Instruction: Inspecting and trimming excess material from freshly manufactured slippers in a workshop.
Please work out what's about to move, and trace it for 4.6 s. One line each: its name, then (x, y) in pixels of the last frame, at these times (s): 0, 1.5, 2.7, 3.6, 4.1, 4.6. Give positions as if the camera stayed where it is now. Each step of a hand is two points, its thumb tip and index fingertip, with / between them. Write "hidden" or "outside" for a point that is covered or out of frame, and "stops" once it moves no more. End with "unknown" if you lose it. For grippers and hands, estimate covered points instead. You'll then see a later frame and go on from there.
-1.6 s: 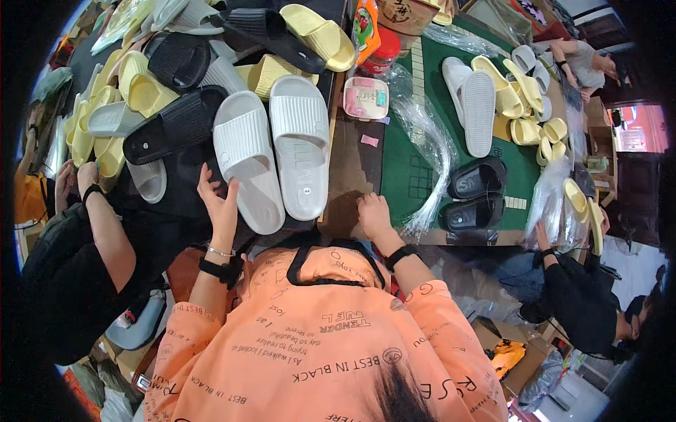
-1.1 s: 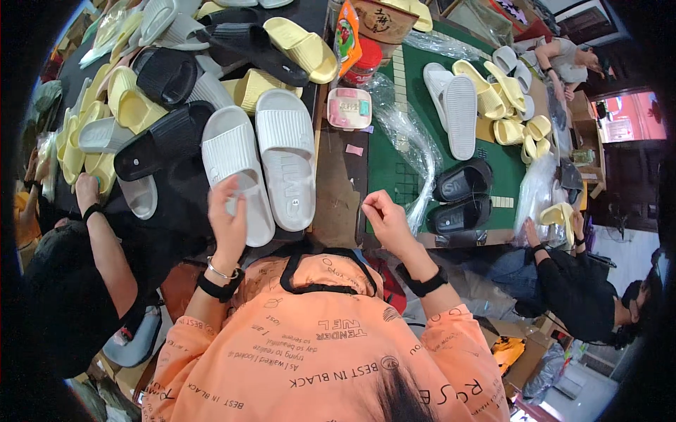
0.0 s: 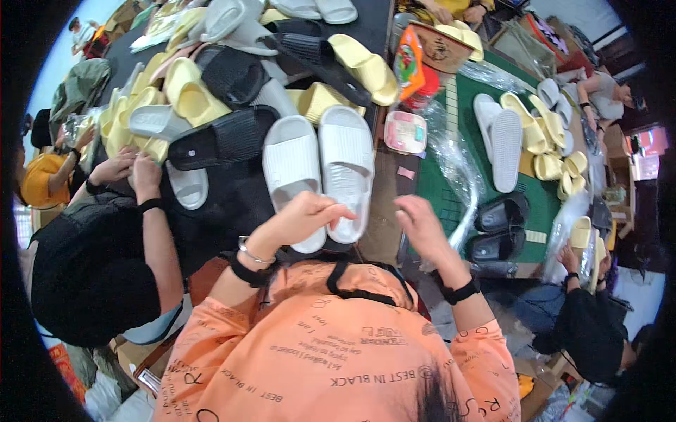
thin clear plastic tie: (368, 216) (323, 181) hidden (326, 173) (330, 161) hidden
left hand: (340, 212)/(349, 222) (298, 118)/(302, 124) (329, 121)/(330, 125) (329, 122)/(328, 126) (330, 121)/(330, 125) (334, 127)/(335, 132)
right hand: (400, 217)/(399, 201) (354, 211)/(353, 211) (327, 181)/(330, 172) (336, 201)/(331, 211) (342, 179)/(341, 180) (341, 157)/(340, 157)

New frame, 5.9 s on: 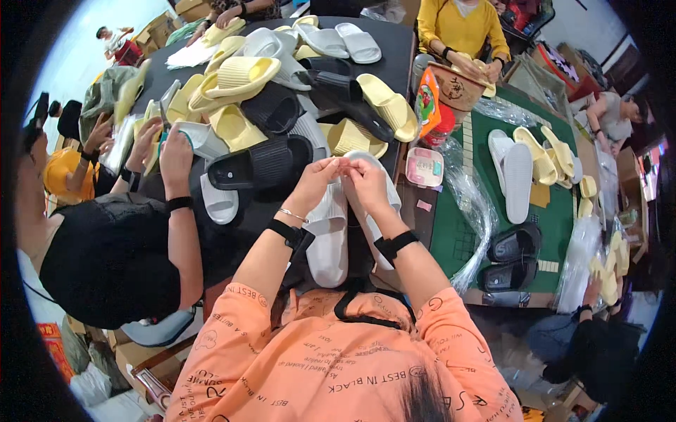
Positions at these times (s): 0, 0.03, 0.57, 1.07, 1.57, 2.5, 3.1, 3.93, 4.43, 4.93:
white ribbed slipper: (328, 222) (328, 222) (328, 222) (328, 222) (328, 222) (328, 222) (340, 218) (525, 243) stops
white ribbed slipper: (378, 206) (378, 206) (378, 206) (378, 206) (378, 206) (378, 206) (376, 210) (532, 275) stops
yellow ribbed slipper: (243, 76) (243, 76) (243, 76) (243, 76) (243, 76) (243, 76) (243, 76) (243, 76) (240, 77) (352, 215)
yellow ribbed slipper: (220, 94) (220, 94) (220, 94) (220, 94) (220, 94) (220, 94) (220, 94) (220, 94) (205, 94) (408, 140)
left hand: (337, 161)/(348, 162) (336, 162)/(347, 162) (334, 168)/(339, 166) (330, 168)/(338, 167) (336, 170)/(340, 167) (336, 172)/(342, 175) (329, 164)/(335, 159) (257, 160)/(244, 148) (237, 78)/(234, 93) (316, 199)/(346, 172)
right hand: (349, 166)/(347, 166) (350, 164)/(347, 165) (347, 165)/(346, 166) (341, 170)/(342, 171) (341, 173)/(344, 172) (348, 168)/(348, 167) (338, 242)/(342, 229) (525, 259)/(538, 251) (523, 257)/(530, 248) (445, 198)/(414, 176)

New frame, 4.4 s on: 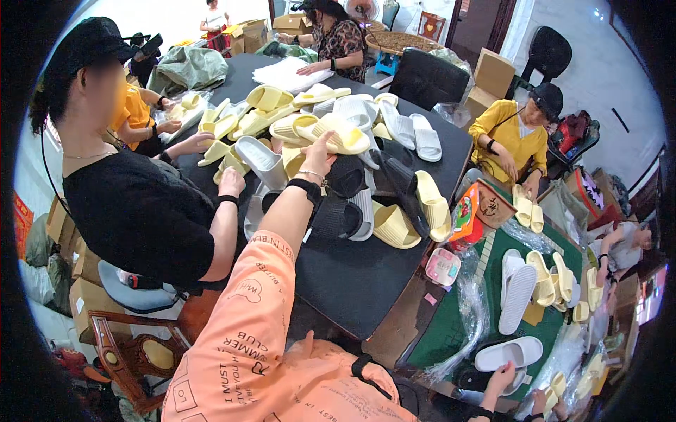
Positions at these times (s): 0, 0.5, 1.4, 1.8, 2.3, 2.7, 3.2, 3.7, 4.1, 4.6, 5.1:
yellow ribbed slipper: (336, 134) (396, 287) (354, 289) (346, 287) (353, 287) (353, 287) (353, 287) (353, 287) (353, 287) (353, 287) (344, 287)
yellow ribbed slipper: (298, 130) (453, 247) (388, 286) (392, 290) (386, 286) stops
thin clear plastic tie: hidden hidden hidden hidden hidden hidden (423, 363) (440, 364) (392, 348) (361, 309) (361, 309)
left hand: (330, 131)/(318, 140) (366, 265)/(393, 253) (353, 238)/(361, 231) (352, 247)/(365, 241) (356, 242)/(358, 242) (384, 249)/(389, 246) (421, 361)/(421, 360) (421, 355)/(412, 363) (364, 333)/(359, 337) (356, 291)/(357, 293) (360, 255)/(353, 256)
right hand: (501, 368)/(511, 361) (459, 297)/(439, 274) (398, 298)/(403, 291) (398, 304)/(403, 297) (433, 329)/(438, 324) (436, 368)/(438, 366) (423, 367)/(425, 366) (442, 368)/(452, 356) (442, 366)/(449, 357) (363, 321)/(355, 329) (342, 278)/(338, 280)

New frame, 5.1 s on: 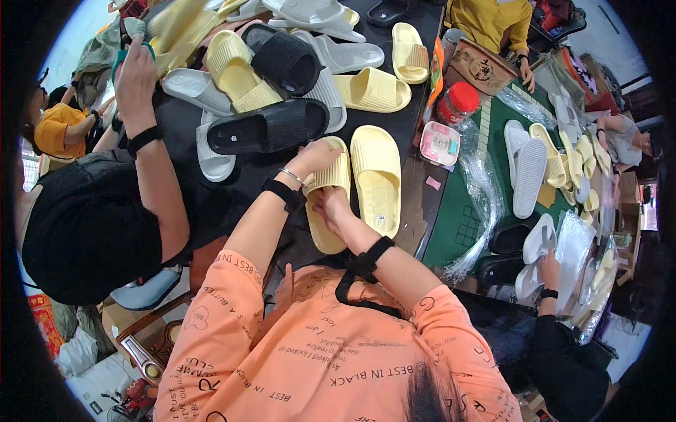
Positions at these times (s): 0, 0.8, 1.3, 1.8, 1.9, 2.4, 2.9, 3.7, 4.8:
thin clear plastic tie: (352, 217) (353, 214) (361, 181) (370, 147) (373, 140) (354, 132) (349, 134) (344, 131) (360, 135)
left hand: (336, 150)/(329, 153) (346, 132)/(345, 136) (362, 136)/(360, 139) (364, 124)/(365, 129) (358, 128)/(362, 133) (343, 132)/(348, 131) (340, 133)/(346, 129) (337, 131)/(344, 130) (358, 131)/(364, 133)
right hand: (322, 183)/(318, 187) (387, 235)/(385, 230) (368, 193)/(370, 184) (370, 187)/(373, 180) (374, 163)/(379, 155) (363, 131)/(361, 128) (354, 135)/(353, 136) (349, 132)/(348, 134) (365, 133)/(366, 131)

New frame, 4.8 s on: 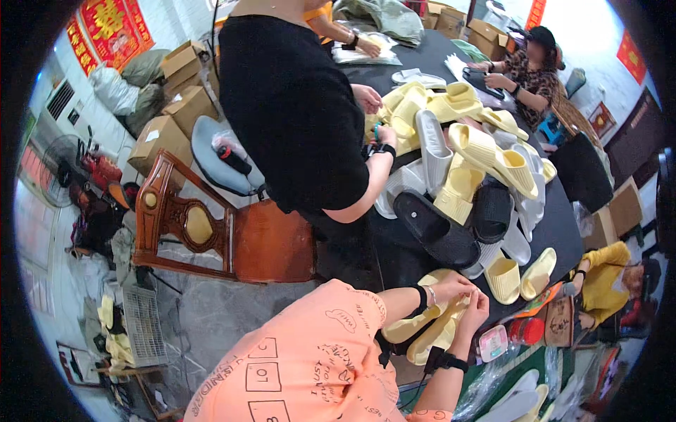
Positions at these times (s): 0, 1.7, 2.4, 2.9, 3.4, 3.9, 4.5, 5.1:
yellow ribbed slipper: (477, 148) (477, 148) (467, 137) (526, 304) (496, 333) (455, 310) (447, 300) (447, 300)
yellow ribbed slipper: (513, 172) (513, 172) (507, 157) (527, 347) (508, 364) (496, 372) (429, 300) (445, 296)
left hand: (475, 288)/(474, 292) (469, 212)/(465, 199) (450, 131)/(451, 140) (511, 293)/(514, 279) (476, 337)/(479, 327) (472, 276)/(466, 275) (426, 260)/(430, 260) (428, 277)/(457, 272)
right hand: (476, 293)/(476, 292) outside outside (508, 360)/(511, 344) (500, 370)/(497, 359) (492, 386)/(494, 374) (430, 310)/(442, 301) (430, 294)/(465, 303)

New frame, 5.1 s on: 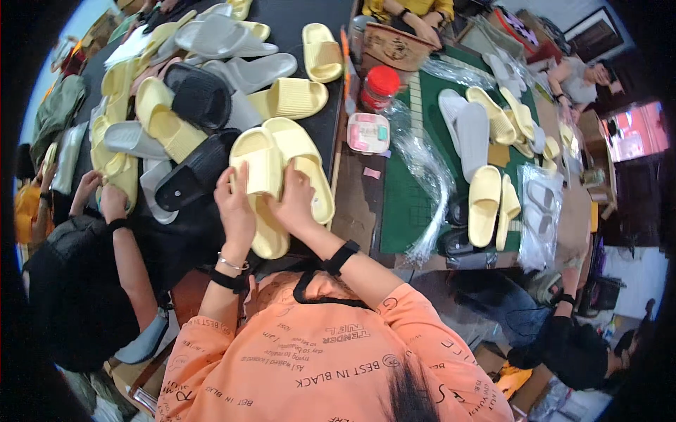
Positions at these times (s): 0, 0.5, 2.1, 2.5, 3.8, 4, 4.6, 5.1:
yellow ribbed slipper: (260, 192) (258, 193) (164, 332) (164, 332) (164, 332) (164, 332) (164, 332) (235, 241)
left hand: (240, 197)/(244, 165) (247, 193)/(247, 164) (433, 223)/(423, 225) (417, 217)/(415, 221) (298, 236)/(299, 235) (271, 211)/(268, 209) (273, 233)/(254, 219) (270, 169)/(265, 171)
right hand: (266, 198)/(296, 159) (368, 210)/(370, 198) (431, 222)/(427, 221) (423, 216)/(418, 212) (326, 247)/(327, 249) (319, 243)/(319, 244) (296, 228)/(293, 235) (273, 197)/(269, 199)

